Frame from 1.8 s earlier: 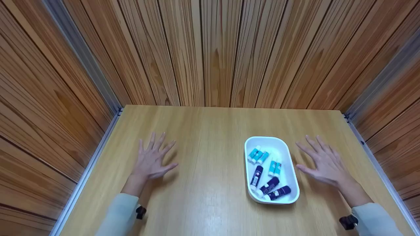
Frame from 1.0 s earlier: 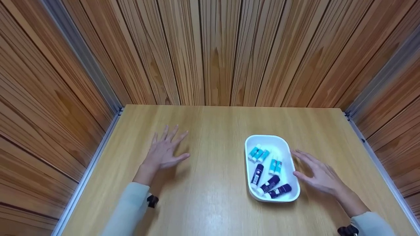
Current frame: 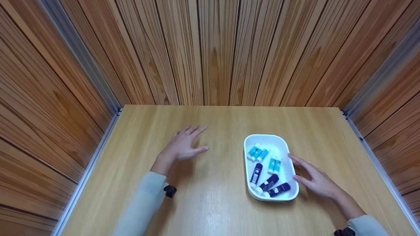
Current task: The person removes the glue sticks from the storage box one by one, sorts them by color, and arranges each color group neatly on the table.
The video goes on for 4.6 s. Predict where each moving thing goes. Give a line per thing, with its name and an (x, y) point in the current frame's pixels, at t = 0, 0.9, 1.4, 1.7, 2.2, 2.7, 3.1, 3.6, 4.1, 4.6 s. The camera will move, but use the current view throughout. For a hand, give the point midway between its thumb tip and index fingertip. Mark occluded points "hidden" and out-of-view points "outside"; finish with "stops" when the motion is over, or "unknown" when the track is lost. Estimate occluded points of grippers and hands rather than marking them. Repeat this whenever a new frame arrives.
left hand: (210, 137) (246, 139) (264, 138) (275, 140) (281, 148) (281, 154) (281, 156) (279, 160) (278, 162) (277, 164)

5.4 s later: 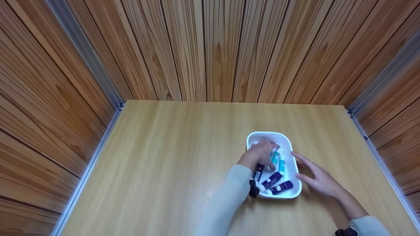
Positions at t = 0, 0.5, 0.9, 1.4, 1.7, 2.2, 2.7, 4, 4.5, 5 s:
teal glue stick: (276, 159) (274, 152) (274, 143) (263, 132) (246, 129) (221, 131) (208, 132) (213, 147) stops
left hand: (283, 158) (281, 151) (281, 142) (268, 132) (251, 129) (227, 130) (212, 131) (219, 147) stops

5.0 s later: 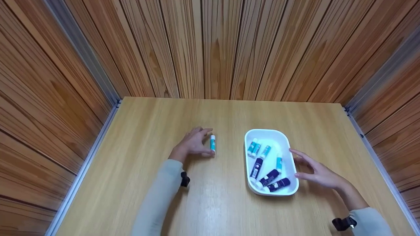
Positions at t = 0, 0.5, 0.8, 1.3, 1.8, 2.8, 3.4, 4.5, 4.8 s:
left hand: (217, 141) (222, 139) (226, 138) (244, 137) (262, 140) (287, 157) (290, 162) (286, 162) (287, 161)

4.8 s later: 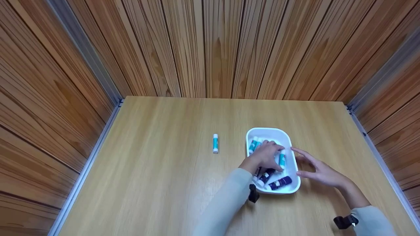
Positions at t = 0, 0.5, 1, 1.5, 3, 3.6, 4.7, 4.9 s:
teal glue stick: (282, 160) (284, 158) (281, 151) (282, 143) (239, 132) (221, 132) (210, 142) (210, 142)
left hand: (288, 159) (289, 157) (286, 151) (286, 143) (243, 133) (225, 131) (215, 142) (215, 142)

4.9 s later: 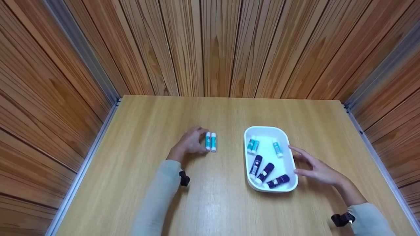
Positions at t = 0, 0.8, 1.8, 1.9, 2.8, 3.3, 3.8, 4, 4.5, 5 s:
left hand: (212, 141) (214, 141) (224, 134) (226, 134) (252, 131) (269, 132) (279, 137) (281, 138) (283, 143) (284, 146)

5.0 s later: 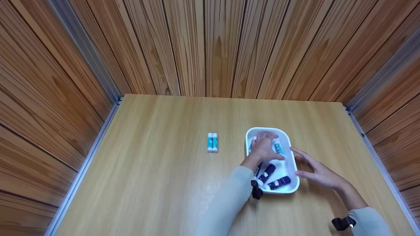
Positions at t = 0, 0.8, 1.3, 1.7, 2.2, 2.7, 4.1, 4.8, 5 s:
teal glue stick: (278, 149) (279, 149) (279, 150) (278, 151) (278, 149) (281, 147) (258, 140) (235, 136) (228, 135)
left hand: (285, 147) (284, 148) (283, 149) (283, 150) (282, 150) (285, 147) (262, 139) (238, 136) (231, 135)

